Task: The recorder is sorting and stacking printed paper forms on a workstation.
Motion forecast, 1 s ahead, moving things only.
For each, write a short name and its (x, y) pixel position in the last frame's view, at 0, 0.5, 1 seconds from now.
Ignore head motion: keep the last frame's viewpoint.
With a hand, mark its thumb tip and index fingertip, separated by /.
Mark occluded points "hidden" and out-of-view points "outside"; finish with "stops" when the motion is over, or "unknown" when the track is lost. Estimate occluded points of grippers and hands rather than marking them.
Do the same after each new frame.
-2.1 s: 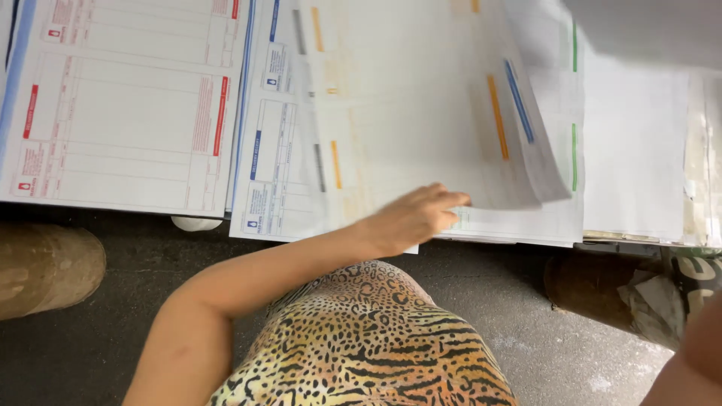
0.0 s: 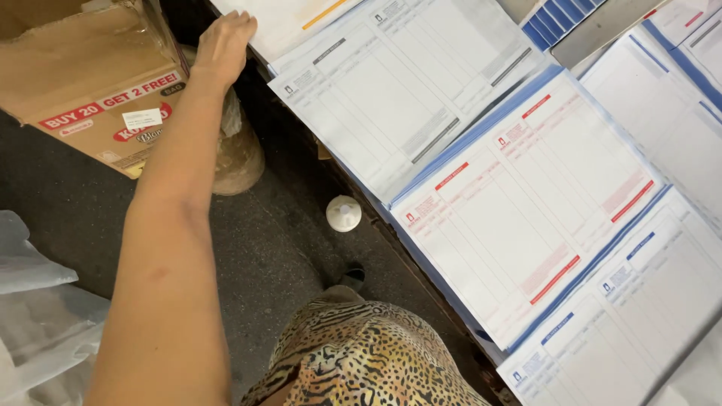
orange-printed form sheet: (296, 19) (290, 25) (366, 87)
left hand: (237, 41)/(248, 23) outside (362, 172)/(379, 168)

